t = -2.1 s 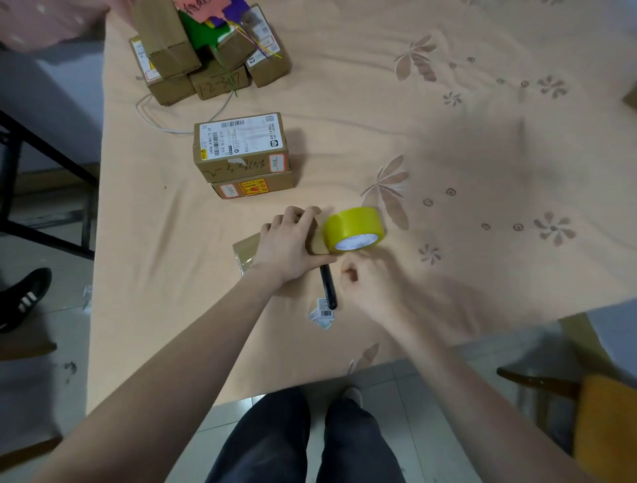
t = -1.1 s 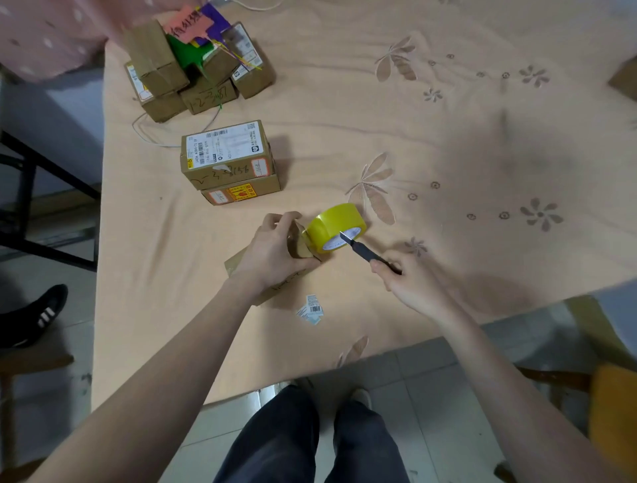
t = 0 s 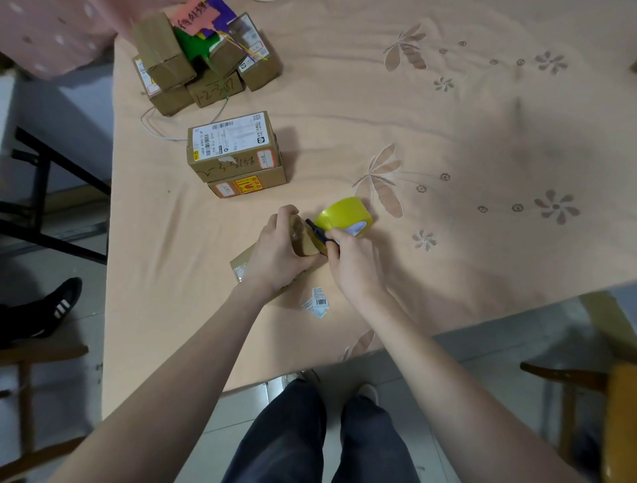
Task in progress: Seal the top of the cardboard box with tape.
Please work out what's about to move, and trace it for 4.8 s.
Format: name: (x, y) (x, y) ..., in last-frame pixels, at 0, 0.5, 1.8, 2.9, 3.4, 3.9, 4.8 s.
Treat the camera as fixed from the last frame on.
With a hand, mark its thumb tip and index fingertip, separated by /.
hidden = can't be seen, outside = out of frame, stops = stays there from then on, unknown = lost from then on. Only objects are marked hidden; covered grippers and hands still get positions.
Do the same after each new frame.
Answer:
yellow tape roll: (344, 218) (344, 218) (325, 229) (315, 229) stops
black utility knife: (317, 232) (324, 246) (319, 189) (279, 227) (269, 223) (267, 227) (272, 219)
taped cardboard box with white label: (278, 256) (274, 259) (264, 250) (243, 264) (236, 266) stops
left hand: (326, 257)/(298, 215) (328, 261)/(294, 230) (313, 262)/(303, 231) (219, 257)/(188, 239) (214, 265)/(186, 249) (217, 255)/(205, 231) (198, 250)/(202, 260)
right hand: (332, 238)/(327, 239) (347, 255)/(337, 255) (321, 218)/(336, 197) (273, 253)/(282, 250) (258, 257)/(275, 243) (278, 239)/(272, 226) (252, 240)/(272, 212)

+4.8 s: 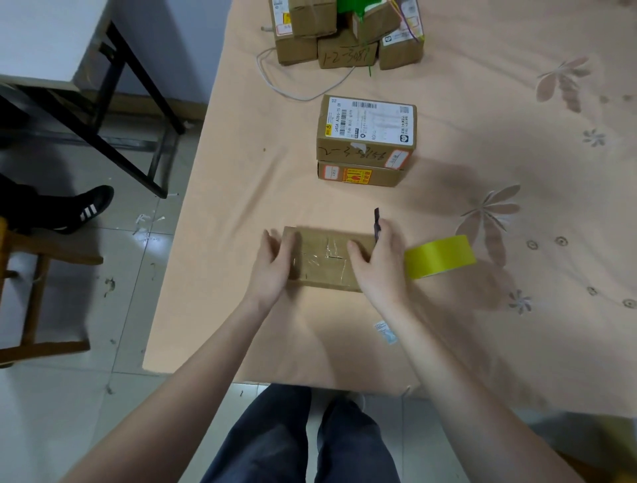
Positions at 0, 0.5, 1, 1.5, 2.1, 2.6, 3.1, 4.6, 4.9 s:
black utility knife: (377, 225) (382, 255) stops
taped cardboard box with white label: (328, 259) (355, 176) (405, 51) (380, 94) (390, 94) (380, 139) (358, 213) (485, 140) (387, 94)
labeled cardboard box with handwriting: (367, 130) (367, 130) (367, 130) (367, 130) (367, 130) (366, 148) (364, 163) hidden (485, 139)
left hand: (294, 233)/(291, 243) (313, 179)/(299, 141) (349, 99)/(350, 52) (340, 114)/(338, 83) (359, 90)/(364, 41) (353, 151)/(287, 89) (335, 165)/(314, 129) (466, 127)/(422, 93) (356, 61)/(327, 53)
right hand: (352, 242)/(380, 218) (392, 188)/(421, 139) (440, 87)/(458, 48) (404, 127)/(419, 97) (458, 121)/(480, 63) (426, 163)/(484, 121) (388, 179)/(409, 142) (516, 114)/(544, 86) (419, 101)/(445, 63)

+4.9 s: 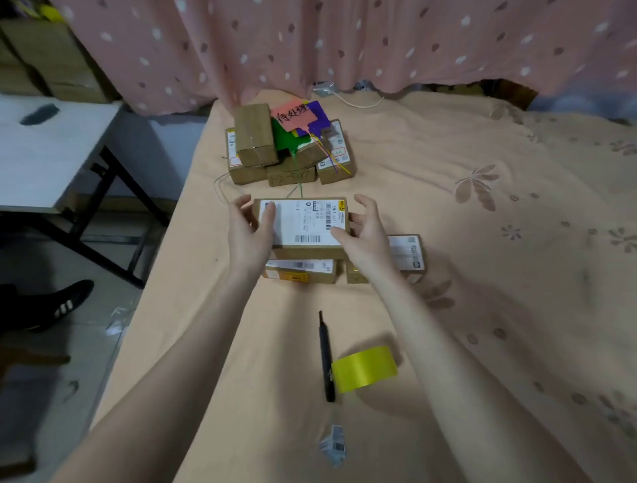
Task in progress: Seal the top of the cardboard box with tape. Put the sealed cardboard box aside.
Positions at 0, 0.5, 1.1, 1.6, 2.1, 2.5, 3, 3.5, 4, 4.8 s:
taped cardboard box with white label: (302, 227) (298, 251) (294, 239) (295, 237) (295, 240) (291, 236) (295, 242) stops
labeled cardboard box with handwriting: (393, 257) (383, 256) (373, 261) (359, 264) stops
left hand: (272, 204)/(252, 196) (304, 244)/(270, 205) (325, 259)/(329, 218) (311, 268)/(315, 223) (287, 270)/(248, 240) (282, 264)/(262, 241) (282, 232)/(247, 188) outside unknown
right hand: (332, 229)/(352, 197) (359, 249)/(367, 214) (359, 271)/(393, 249) (349, 264)/(375, 244) (339, 239)/(333, 227) (325, 236)/(324, 241) (393, 238)/(402, 229) outside unknown

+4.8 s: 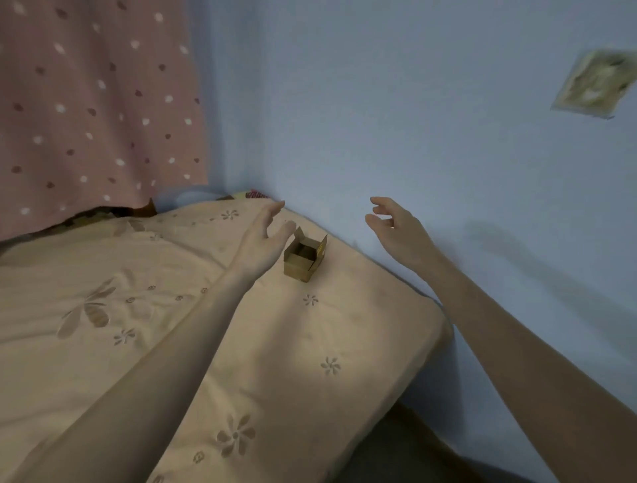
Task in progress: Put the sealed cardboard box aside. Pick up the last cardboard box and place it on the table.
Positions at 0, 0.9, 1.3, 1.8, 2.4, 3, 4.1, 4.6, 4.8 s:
open empty cardboard box: (304, 256) (307, 258) (281, 252) (173, 303) outside outside outside outside outside
left hand: (291, 220)/(284, 201) (294, 245)/(290, 251) (271, 231)/(270, 235) (137, 254)/(118, 266) outside outside outside outside unknown
right hand: (368, 213)/(369, 197) (308, 242)/(322, 242) (299, 251)/(307, 238) (213, 272)/(218, 286) (159, 380)/(145, 437) outside outside outside unknown

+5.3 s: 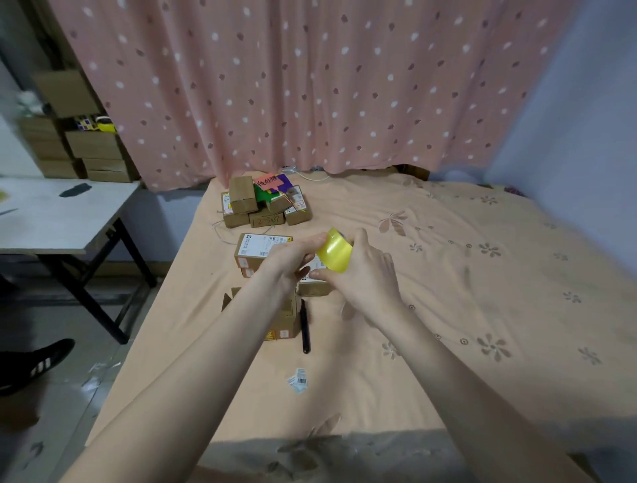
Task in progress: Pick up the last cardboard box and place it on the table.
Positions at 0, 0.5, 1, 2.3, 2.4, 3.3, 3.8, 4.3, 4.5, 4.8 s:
yellow tape roll: (335, 251) (329, 247) (332, 277) (260, 365) (256, 372) (263, 386) (263, 383) (265, 377) (264, 374) (273, 371)
open empty cardboard box: (269, 317) (269, 317) (269, 317) (269, 317) (265, 309) (264, 316) (262, 313) (261, 308) (259, 308) (265, 308)
left hand: (328, 239)/(326, 238) (309, 218)/(315, 221) (304, 213)/(307, 215) (242, 292)/(245, 292) (243, 295)/(246, 295) (255, 318)/(258, 318) (255, 326)/(261, 325) (235, 318)/(256, 314) (240, 342)/(261, 326) (250, 330)/(265, 319)
right hand: (308, 268)/(345, 240) (321, 253)/(328, 237) (314, 244)/(315, 260) (245, 323)/(270, 324) (241, 327)/(271, 315) (254, 354)/(271, 334) (253, 351)/(270, 331) (252, 344)/(270, 325) (251, 342)/(267, 323) (261, 337)/(288, 320)

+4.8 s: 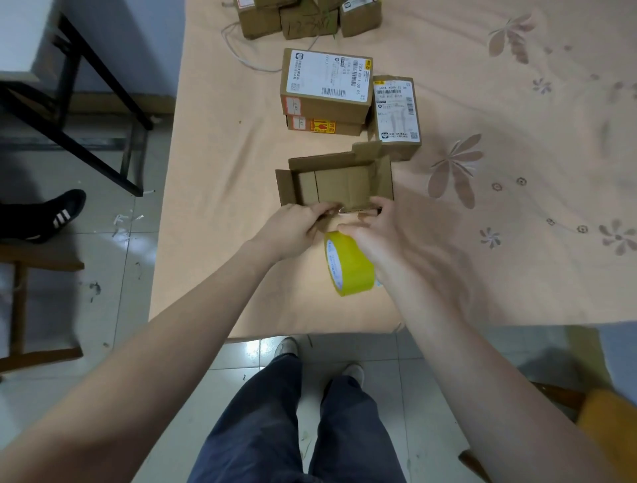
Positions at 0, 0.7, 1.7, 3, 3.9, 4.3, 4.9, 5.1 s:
yellow tape roll: (349, 263) (344, 249) (343, 243) (341, 250) (327, 258) (316, 253) (314, 250) (312, 249)
black utility knife: (386, 220) (386, 220) (386, 220) (386, 220) (394, 210) (399, 190) (353, 211) (344, 208)
left hand: (322, 216)/(338, 199) (323, 204)/(339, 202) (344, 200)/(333, 201) (316, 202)/(309, 197) (323, 220)/(322, 196) (318, 216)/(319, 183) (318, 211)/(317, 172) (320, 209)/(317, 169)
right hand: (337, 226)/(368, 201) (334, 209)/(348, 214) (334, 236)/(332, 231) (346, 219)/(340, 224) (394, 226)/(388, 221) (409, 201)/(407, 221) (360, 210)/(348, 203) (349, 205)/(342, 197)

